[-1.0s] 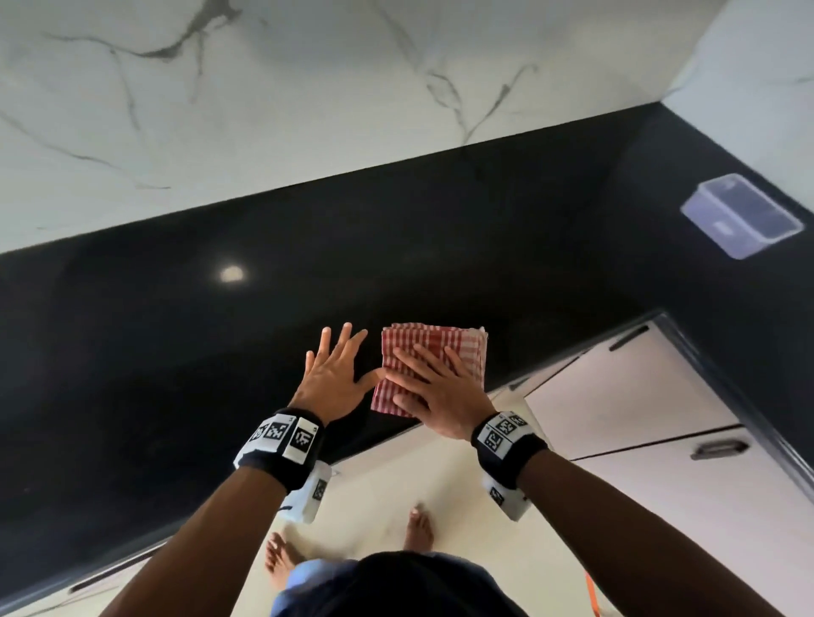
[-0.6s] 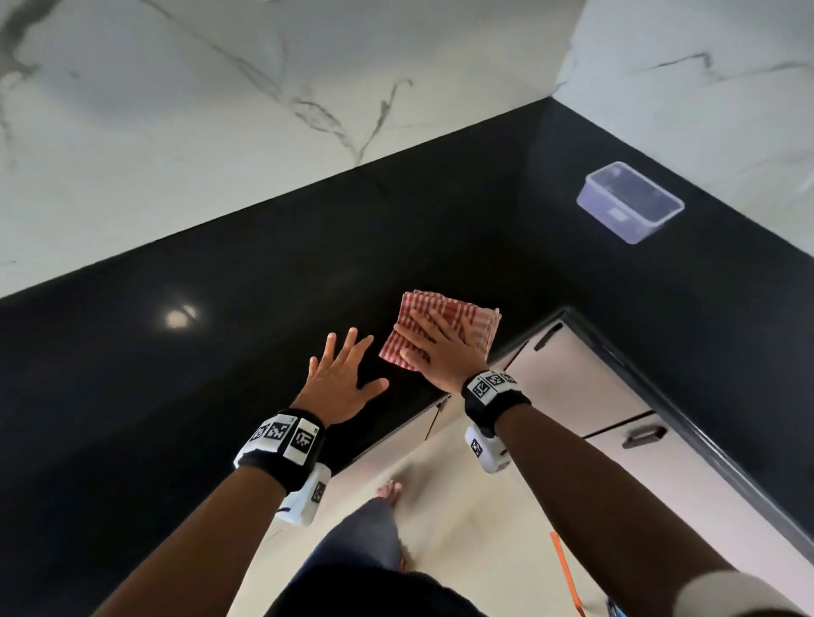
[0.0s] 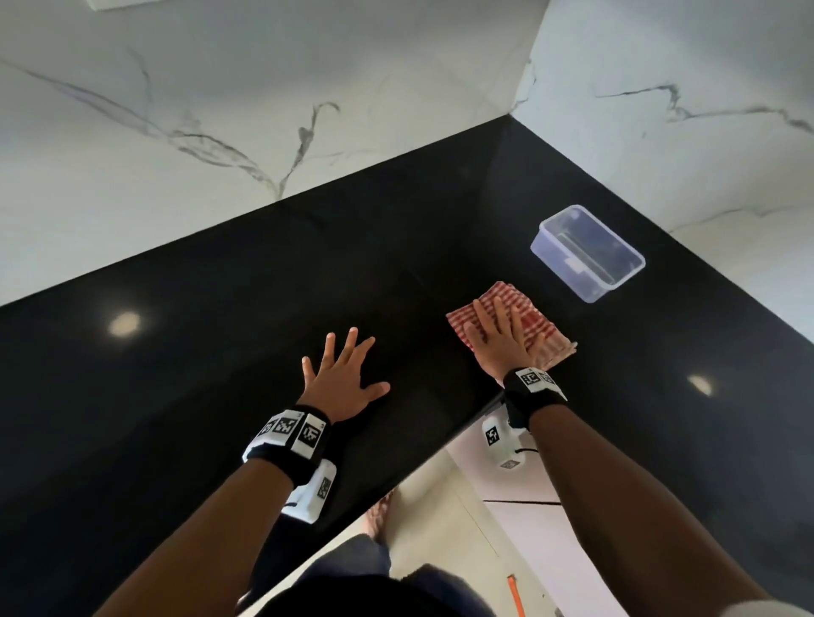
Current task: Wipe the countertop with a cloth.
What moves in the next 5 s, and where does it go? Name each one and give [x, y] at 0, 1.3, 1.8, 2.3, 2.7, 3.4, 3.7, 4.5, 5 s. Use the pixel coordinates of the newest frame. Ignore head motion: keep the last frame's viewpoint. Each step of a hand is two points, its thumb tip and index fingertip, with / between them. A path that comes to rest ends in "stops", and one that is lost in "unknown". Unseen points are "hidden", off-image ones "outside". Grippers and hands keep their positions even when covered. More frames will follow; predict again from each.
red and white checkered cloth: [511, 331] [429, 178] [390, 195] [423, 271] [423, 276] [438, 181] [439, 280] [449, 282] [444, 287]
left hand: [387, 385]/[371, 338] [399, 329]/[369, 290] [399, 329]/[369, 287] [387, 301]/[367, 294] [408, 302]/[384, 284] [415, 265]/[387, 203] [415, 336]/[422, 295] [426, 282]/[406, 254] [418, 277]/[404, 281]
right hand: [469, 331]/[475, 303] [394, 187]/[396, 171] [359, 214]/[351, 199] [414, 297]/[394, 277] [450, 285]/[465, 270] [455, 205]/[456, 196] [447, 316]/[443, 308] [470, 283]/[474, 271] [459, 288]/[468, 280]

